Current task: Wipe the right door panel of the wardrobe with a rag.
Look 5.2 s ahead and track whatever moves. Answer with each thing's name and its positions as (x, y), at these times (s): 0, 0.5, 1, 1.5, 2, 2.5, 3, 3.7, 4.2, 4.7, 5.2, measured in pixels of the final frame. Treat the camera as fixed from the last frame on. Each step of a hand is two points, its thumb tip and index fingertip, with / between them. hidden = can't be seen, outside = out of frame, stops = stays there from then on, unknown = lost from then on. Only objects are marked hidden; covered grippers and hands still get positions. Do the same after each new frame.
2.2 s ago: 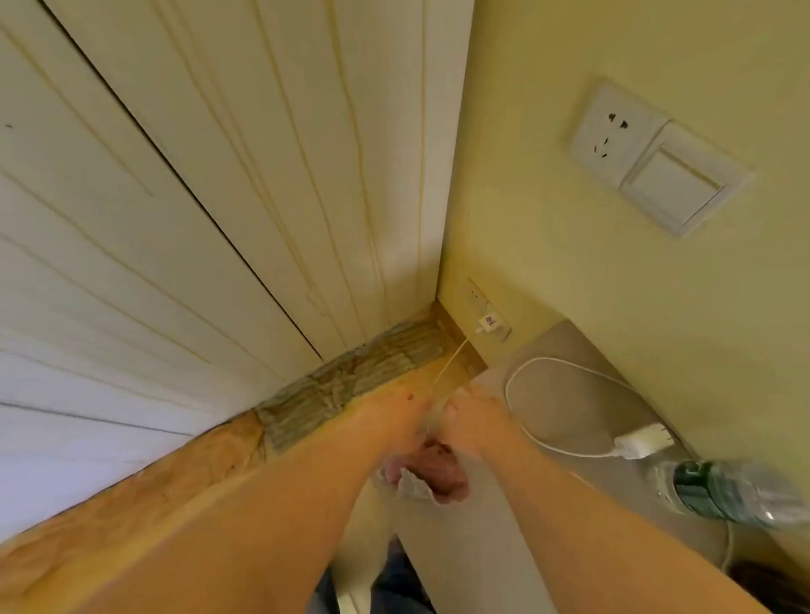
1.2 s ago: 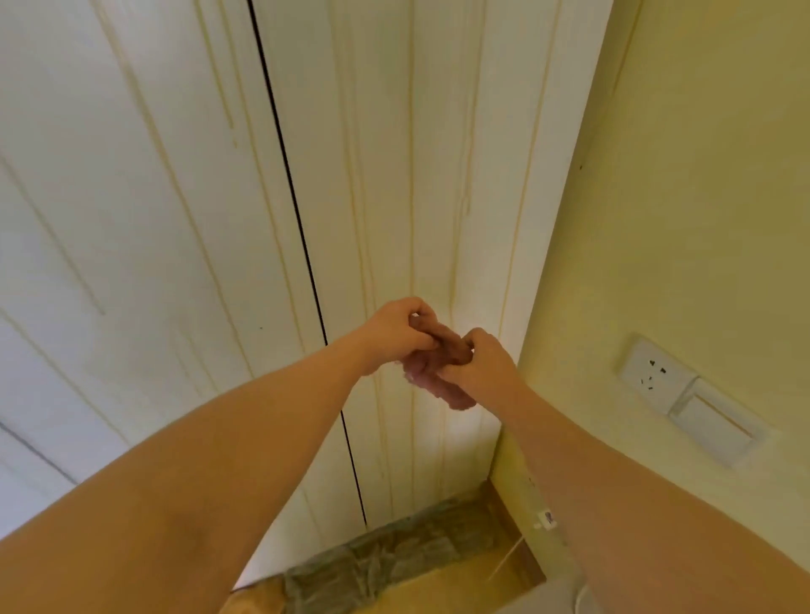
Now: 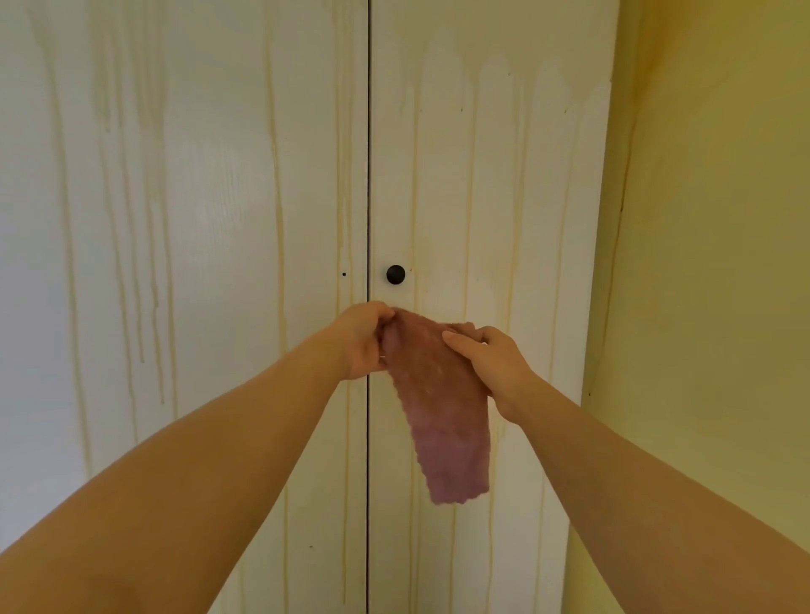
pink and gray rag: (440, 403) (391, 290) (456, 217) (537, 163) (581, 136) (616, 100) (618, 92) (568, 79) (510, 63) (464, 57) (458, 50)
left hand: (395, 319)/(409, 322) (406, 199)/(404, 223) (402, 166)/(410, 129) (477, 130)/(480, 87) (483, 132)/(479, 106) (553, 75)/(562, 34) (527, 67)/(540, 26) (482, 45)/outside (422, 42)/outside (397, 52)/outside (391, 68)/(388, 12)
right hand: (442, 330)/(447, 335) (412, 235)/(415, 240) (495, 170)/(478, 161) (553, 131)/(556, 112) (546, 103)/(547, 101) (588, 68)/(587, 67) (594, 54)/(593, 45) (541, 53)/(537, 45) (488, 50)/(478, 38) (432, 74)/(412, 60) (416, 34)/(399, 19)

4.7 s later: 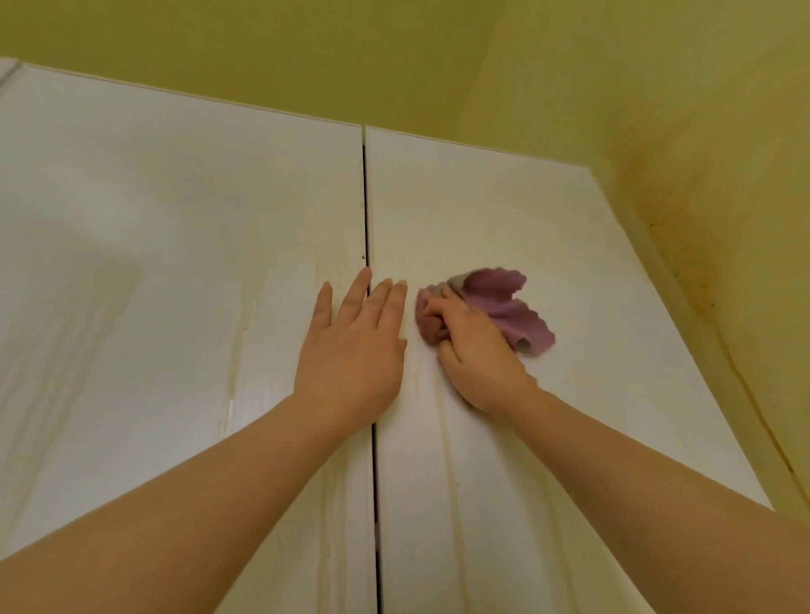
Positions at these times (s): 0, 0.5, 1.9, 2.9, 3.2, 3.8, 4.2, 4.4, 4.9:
pink and gray rag: (487, 310) (478, 304) (470, 384) (500, 407) (487, 408) (643, 409) (633, 402) (592, 405) (625, 415)
left hand: (402, 318)/(398, 260) (397, 335)/(387, 281) (367, 404)/(375, 345) (408, 434)/(386, 393) (402, 425)/(387, 391) (490, 389)/(487, 345) (498, 406)/(471, 382) (496, 409)/(468, 388) (573, 392)/(563, 340)
right hand: (451, 333)/(423, 322) (424, 296)/(401, 286) (418, 386)/(389, 369) (436, 398)/(433, 365) (434, 411)/(422, 372) (587, 383)/(573, 367) (579, 382)/(565, 361) (531, 399)/(508, 378) (559, 401)/(544, 360)

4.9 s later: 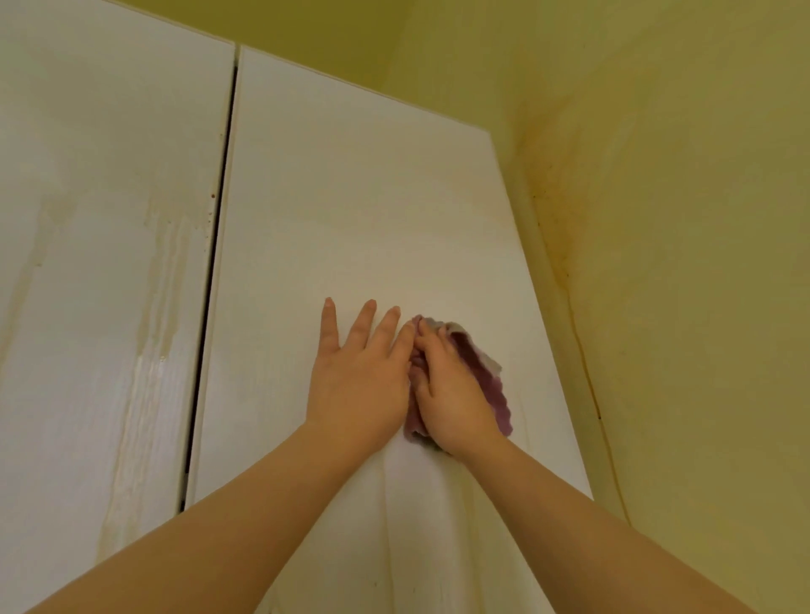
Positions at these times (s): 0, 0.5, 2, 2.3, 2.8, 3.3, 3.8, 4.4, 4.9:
pink and gray rag: (466, 370) (471, 374) (504, 400) (497, 393) (412, 390) (354, 387) (317, 412) (326, 450) (334, 507)
left hand: (414, 347)/(415, 298) (426, 361)/(420, 310) (422, 367)/(416, 318) (401, 376)/(403, 319) (260, 396)/(270, 358) (218, 417)/(244, 369) (223, 452)/(209, 369) (234, 472)/(222, 398) (212, 546)/(222, 468)
right hand: (409, 356)/(404, 318) (445, 377)/(434, 328) (454, 385)/(462, 345) (450, 393)/(453, 350) (384, 394)/(364, 342) (312, 395)/(288, 335) (282, 430)/(251, 368) (291, 474)/(263, 398) (311, 547)/(264, 465)

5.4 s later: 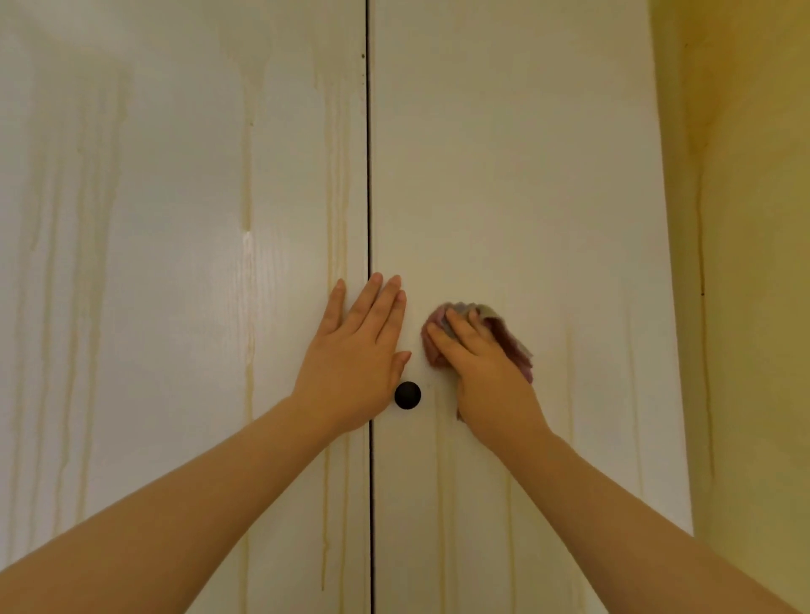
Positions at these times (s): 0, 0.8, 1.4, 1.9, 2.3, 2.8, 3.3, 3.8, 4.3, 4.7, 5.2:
pink and gray rag: (481, 339) (492, 364) (541, 313) (524, 347) (554, 342) (611, 334) (614, 328) (660, 344) (643, 342) (613, 336) (564, 298)
left hand: (408, 338)/(388, 295) (434, 364)/(396, 304) (451, 338)/(447, 294) (451, 340)/(446, 298) (470, 335)/(477, 294) (525, 331)/(519, 303) (559, 324)/(545, 297) (548, 325)/(547, 292) (551, 338)/(540, 309) (534, 319)/(552, 267) (427, 330)/(435, 294)
right hand: (465, 362)/(431, 307) (473, 387)/(447, 337) (523, 328)/(500, 272) (482, 374)/(456, 321) (530, 360)/(507, 303) (589, 338)/(567, 289) (581, 325)/(565, 284) (655, 330)/(640, 297) (632, 361)/(606, 315) (598, 337)/(569, 288) (532, 308)/(509, 252)

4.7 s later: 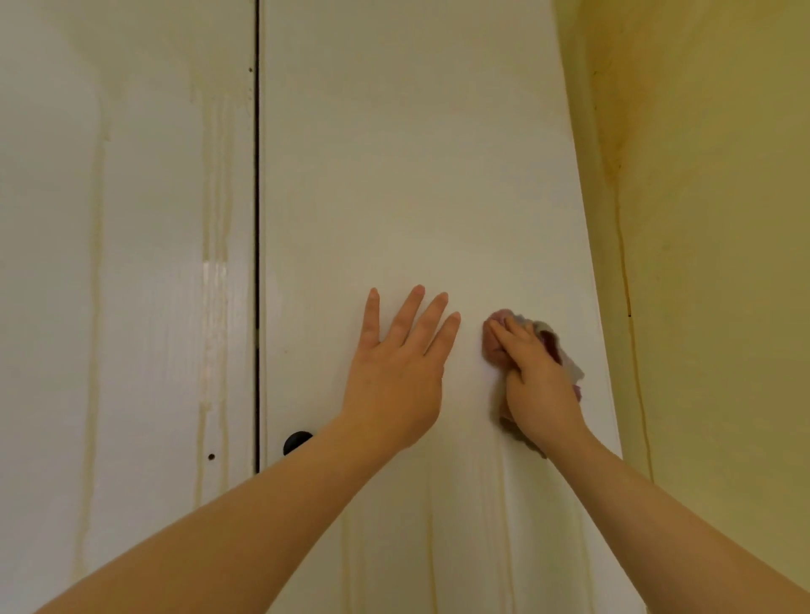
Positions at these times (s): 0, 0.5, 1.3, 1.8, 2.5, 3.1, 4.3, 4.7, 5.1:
pink and gray rag: (534, 362) (478, 323) (353, 349) (365, 363) (397, 415) (408, 415) (373, 530) (417, 470) (473, 462)
left hand: (445, 349)/(461, 291) (325, 366)/(334, 325) (288, 415)/(254, 323) (281, 402)/(291, 345) (283, 432)/(283, 419) (294, 439)/(293, 448) (301, 424)/(299, 435) (321, 443)/(337, 403) (374, 470)/(394, 421)
right hand: (519, 364)/(488, 312) (444, 336)/(420, 276) (311, 372)/(278, 331) (353, 376)/(340, 313) (364, 447)/(362, 399) (384, 424)/(368, 402) (334, 514)/(313, 503) (398, 486)/(373, 449) (454, 491)/(434, 434)

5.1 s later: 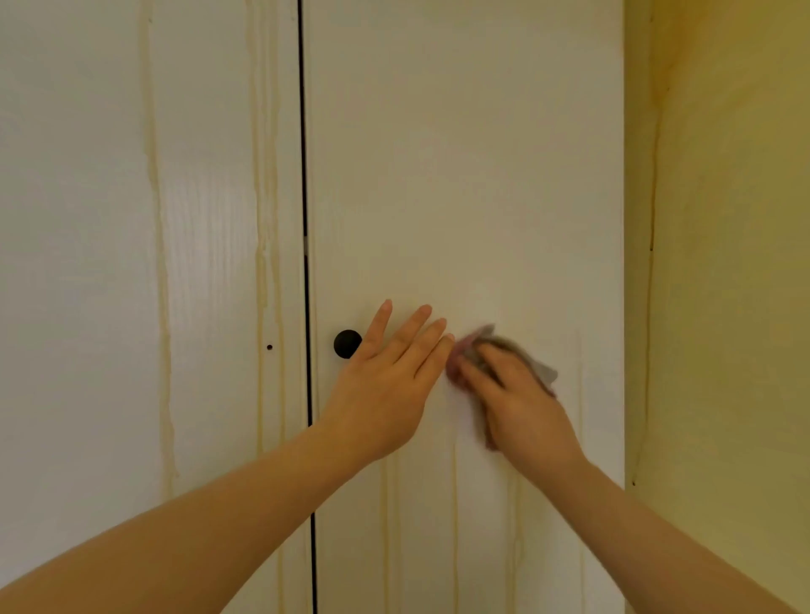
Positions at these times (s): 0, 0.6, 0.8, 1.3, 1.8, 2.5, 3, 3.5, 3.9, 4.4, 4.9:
pink and gray rag: (499, 367) (533, 380) (573, 361) (600, 358) (596, 354) (599, 408) (590, 410) (583, 418) (540, 420) (507, 422) (455, 391)
left hand: (414, 367)/(429, 329) (457, 368)/(466, 330) (466, 373)/(475, 336) (516, 359)/(528, 323) (514, 362)/(521, 328) (505, 398)/(513, 358) (500, 400)/(510, 361) (501, 398)/(511, 355) (446, 398)/(459, 354) (383, 404)/(395, 355) (333, 423)/(345, 368)
right hand: (479, 391)/(465, 342) (500, 404)/(482, 371) (554, 366)/(546, 324) (568, 354)/(564, 318) (575, 361)/(568, 319) (592, 405)/(582, 365) (601, 412)/(587, 373) (575, 418)/(558, 386) (530, 427)/(512, 392) (482, 435)/(468, 393) (432, 419)/(420, 375)

